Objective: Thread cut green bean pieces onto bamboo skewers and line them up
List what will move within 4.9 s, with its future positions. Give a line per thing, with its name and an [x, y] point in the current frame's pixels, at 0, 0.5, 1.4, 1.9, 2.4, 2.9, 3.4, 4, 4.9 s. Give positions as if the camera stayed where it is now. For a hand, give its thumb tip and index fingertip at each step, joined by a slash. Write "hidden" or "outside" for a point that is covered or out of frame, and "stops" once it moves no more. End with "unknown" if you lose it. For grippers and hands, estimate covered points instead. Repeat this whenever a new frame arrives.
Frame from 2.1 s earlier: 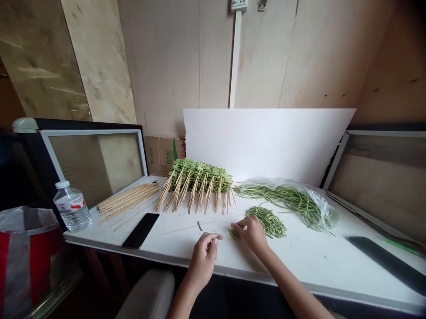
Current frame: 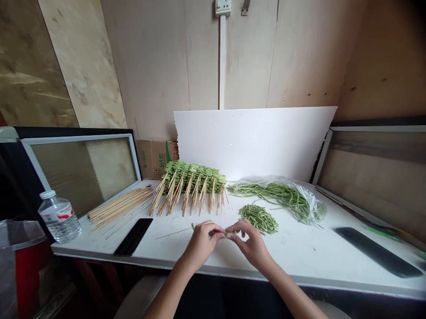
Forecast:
cut green bean piece: [226, 233] [229, 240] [214, 221] [226, 233] [229, 235] [224, 232] [213, 228] [223, 231] [254, 211]
left hand: [225, 233]/[227, 234] [224, 239]/[234, 248] [214, 224]/[217, 218] [223, 232]/[229, 234] [225, 233]/[229, 238] [220, 227]/[223, 233] [212, 217]/[213, 223] [223, 231]/[224, 232] [218, 222]/[218, 230]
right hand: [228, 233]/[228, 233] [230, 237]/[230, 243] [232, 217]/[231, 225] [230, 231]/[229, 231] [228, 236]/[229, 237] [230, 229]/[230, 232] [226, 226]/[226, 227] [226, 231]/[226, 233] [253, 211]/[252, 210]

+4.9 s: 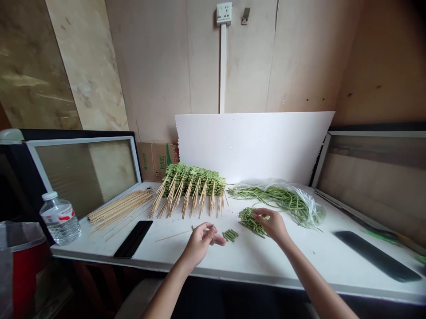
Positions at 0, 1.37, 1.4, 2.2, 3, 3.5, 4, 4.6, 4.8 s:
bamboo skewer: [182, 233] [182, 233] [181, 232] [196, 222] [217, 234] stops
cut green bean piece: [192, 228] hidden hidden [208, 220] [228, 229] stops
cut green bean piece: hidden [229, 236] [229, 236] [245, 221] [245, 220] [245, 221] [243, 223] [231, 226] [235, 224]
left hand: [218, 224]/[218, 232] [202, 230]/[201, 224] [197, 230]/[197, 224] [194, 223]/[198, 225] [215, 234]/[218, 238] stops
right hand: [252, 213]/[252, 212] [229, 237]/[228, 239] [230, 236]/[229, 239] [246, 221]/[243, 217] [255, 217]/[250, 217] [253, 219]/[249, 219] [251, 222]/[248, 221] [234, 232]/[232, 229] [239, 228]/[238, 226]

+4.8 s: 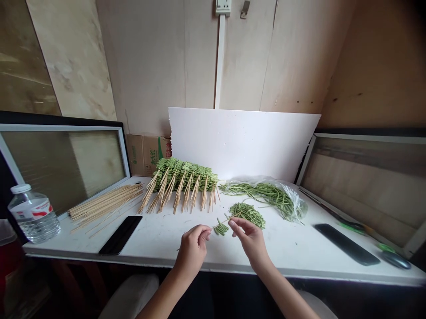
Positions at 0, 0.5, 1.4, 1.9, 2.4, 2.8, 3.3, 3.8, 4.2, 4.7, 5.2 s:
cut green bean piece: [227, 218] [238, 216] [235, 218] [235, 217] [236, 216] [249, 210] [240, 215] [240, 215] [239, 216] [238, 218] [226, 222]
right hand: [230, 222]/[230, 220] [246, 213]/[241, 212] [242, 216]/[237, 217] [241, 216]/[236, 216] [240, 217]/[239, 213] [252, 211]/[248, 210] [247, 213]/[243, 210] [246, 214]/[241, 213] [244, 214]/[239, 214] [243, 218]/[238, 217] [228, 227]/[224, 225]

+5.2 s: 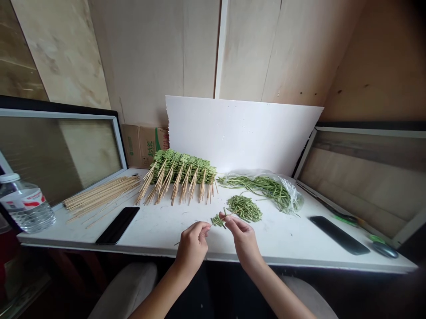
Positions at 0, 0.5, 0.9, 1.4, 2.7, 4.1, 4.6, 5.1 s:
bamboo skewer: [207, 227] [205, 225] [192, 216] [192, 218] [201, 221] [201, 224] [199, 221] [194, 218]
cut green bean piece: [218, 220] [216, 219] [200, 210] [200, 211] [211, 216] [213, 220] [209, 216] [204, 212]
cut green bean piece: [224, 214] [219, 216] [202, 209] [202, 209] [213, 215] [214, 218] [211, 215] [206, 211]
cut green bean piece: hidden hidden hidden [221, 217] [230, 208] [217, 217] [212, 214] [207, 210]
left hand: [203, 228]/[211, 230] [202, 226]/[208, 228] [189, 217]/[193, 219] [189, 217]/[193, 220] [198, 222]/[202, 224] [194, 229]/[204, 226] [194, 222]/[201, 223] [192, 219]/[197, 220]
right hand: [226, 218]/[222, 217] [228, 216]/[220, 216] [224, 216]/[224, 217] [220, 218]/[219, 218] [236, 205]/[232, 206] [222, 216]/[220, 218] [225, 213]/[223, 211] [220, 216]/[218, 219]

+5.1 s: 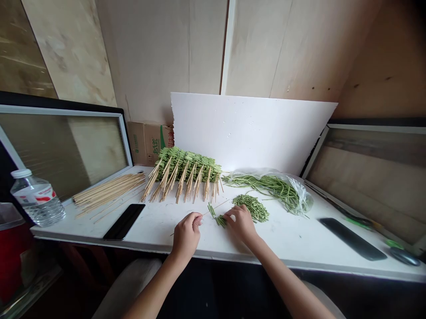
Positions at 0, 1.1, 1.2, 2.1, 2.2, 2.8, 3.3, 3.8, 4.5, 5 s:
cut green bean piece: [210, 211] [215, 214] stops
cut green bean piece: [212, 210] [217, 213] stops
cut green bean piece: [213, 209] [219, 213] stops
cut green bean piece: [225, 217] [238, 205] [238, 205] [237, 207] [237, 207] [235, 209] [236, 208] [240, 208] [246, 209] [238, 207]
left hand: [197, 218]/[202, 219] [202, 219]/[206, 221] [202, 220]/[207, 221] [201, 222]/[207, 222] [201, 222]/[207, 222] [196, 226]/[207, 223] [202, 220]/[206, 223] [200, 224]/[207, 227] [200, 218]/[205, 222] [202, 220]/[207, 223]
right hand: [225, 215]/[224, 219] [245, 204]/[241, 204] [245, 204]/[241, 204] [243, 207]/[239, 206] stops

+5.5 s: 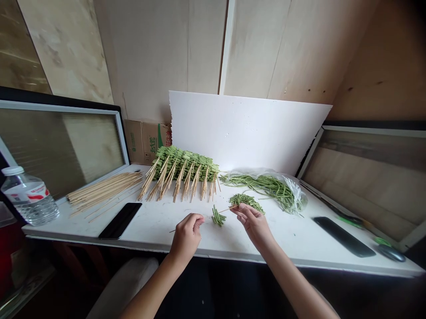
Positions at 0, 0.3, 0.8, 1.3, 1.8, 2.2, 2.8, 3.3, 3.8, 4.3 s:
bamboo skewer: [202, 219] [202, 219] [205, 223] [195, 214] [196, 213] [202, 217] stops
cut green bean piece: [214, 214] [214, 215] [216, 218] [205, 208] [206, 208] [213, 212] [215, 215] [214, 215] [213, 213] [212, 212]
cut green bean piece: [216, 214] [215, 214] [218, 217] [206, 207] [208, 207] [214, 211] [216, 214] [215, 215] [214, 212] [213, 211]
cut green bean piece: [217, 213] [216, 214] [220, 217] [207, 206] [209, 206] [215, 210] [217, 214] [216, 214] [215, 212] [214, 210]
cut green bean piece: [234, 207] [232, 208] [222, 216] [209, 205] [210, 205] [217, 209] [219, 213] [218, 214] [217, 211] [216, 209]
cut green bean piece: hidden hidden hidden hidden [224, 213] [235, 204] [234, 207] [233, 208] [234, 206] [239, 201]
left hand: [198, 219]/[204, 222] [197, 221]/[204, 223] [200, 225]/[209, 226] [191, 215]/[196, 217] [193, 214]/[197, 216] [198, 217]/[202, 219] [200, 218]/[204, 222] [198, 220]/[204, 223] [196, 218]/[202, 221] [196, 217]/[201, 220]
right hand: [241, 205]/[238, 205] [239, 206]/[235, 208] [225, 217]/[221, 219] [227, 215]/[224, 214] [225, 214]/[225, 213] [245, 204]/[239, 204] [242, 205]/[237, 206] [239, 207]/[235, 208] [237, 207]/[235, 205] [243, 205]/[242, 199]

